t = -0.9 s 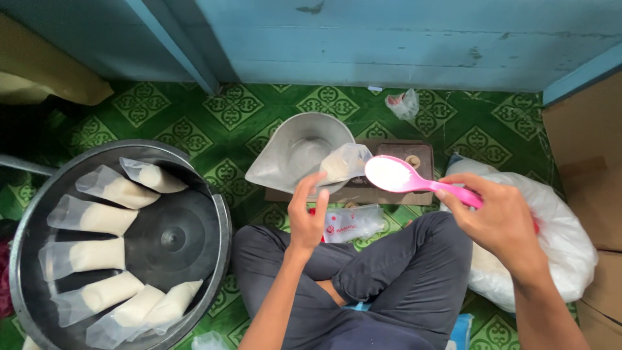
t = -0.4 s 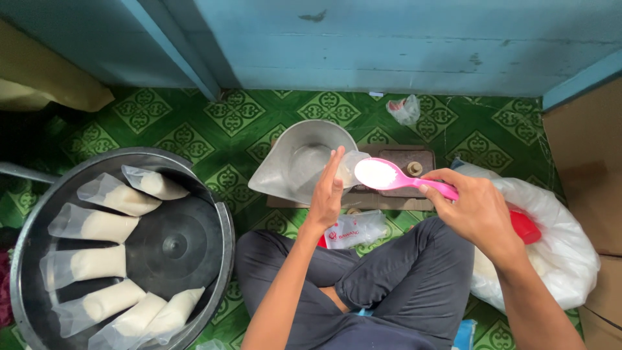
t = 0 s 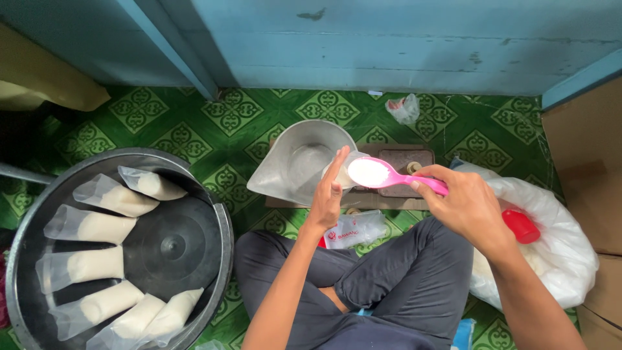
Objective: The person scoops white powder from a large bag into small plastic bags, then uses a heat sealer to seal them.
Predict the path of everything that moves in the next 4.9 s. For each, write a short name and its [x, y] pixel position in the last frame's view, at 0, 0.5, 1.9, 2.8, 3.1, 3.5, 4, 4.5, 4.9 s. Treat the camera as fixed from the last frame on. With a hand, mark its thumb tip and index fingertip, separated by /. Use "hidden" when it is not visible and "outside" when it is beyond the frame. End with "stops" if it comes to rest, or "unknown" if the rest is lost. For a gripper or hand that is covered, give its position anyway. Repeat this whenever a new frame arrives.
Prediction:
pink plastic spoon: [393, 177] [388, 172] [376, 170] [376, 175] [373, 177] [378, 176] [453, 182] [541, 266] [493, 268]
small clear bag of white powder: [346, 170] [346, 170] [343, 174] [353, 169] [358, 165] [358, 165] [358, 170] [351, 176] [348, 173]
left hand: [336, 184]/[348, 149] [334, 187]/[349, 149] [356, 186]/[351, 154] [365, 179]/[359, 182] [360, 171]/[353, 175] [355, 172]/[351, 170] [350, 171]/[350, 170] [355, 176]/[354, 165] [358, 187]/[344, 178]
right hand: [416, 182]/[416, 177] [411, 179]/[409, 169] [392, 175]/[392, 166] [387, 186]/[387, 173] [384, 188]/[383, 181] [392, 189]/[392, 182] [467, 202]/[473, 186] [545, 291]/[554, 277] [501, 276]/[498, 275]

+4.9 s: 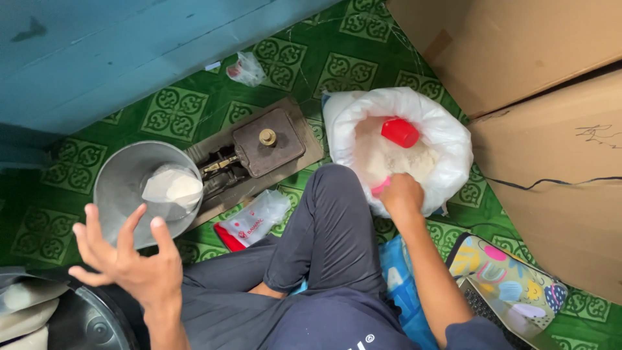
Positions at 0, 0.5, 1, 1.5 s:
left hand: [154, 217]/[143, 212] [145, 273]/[136, 266] [205, 311]/[197, 304] [199, 309]/[192, 302]
right hand: [392, 191]/[393, 189] [392, 181]/[399, 153] [221, 187]/[212, 181] [158, 178]/[155, 177]

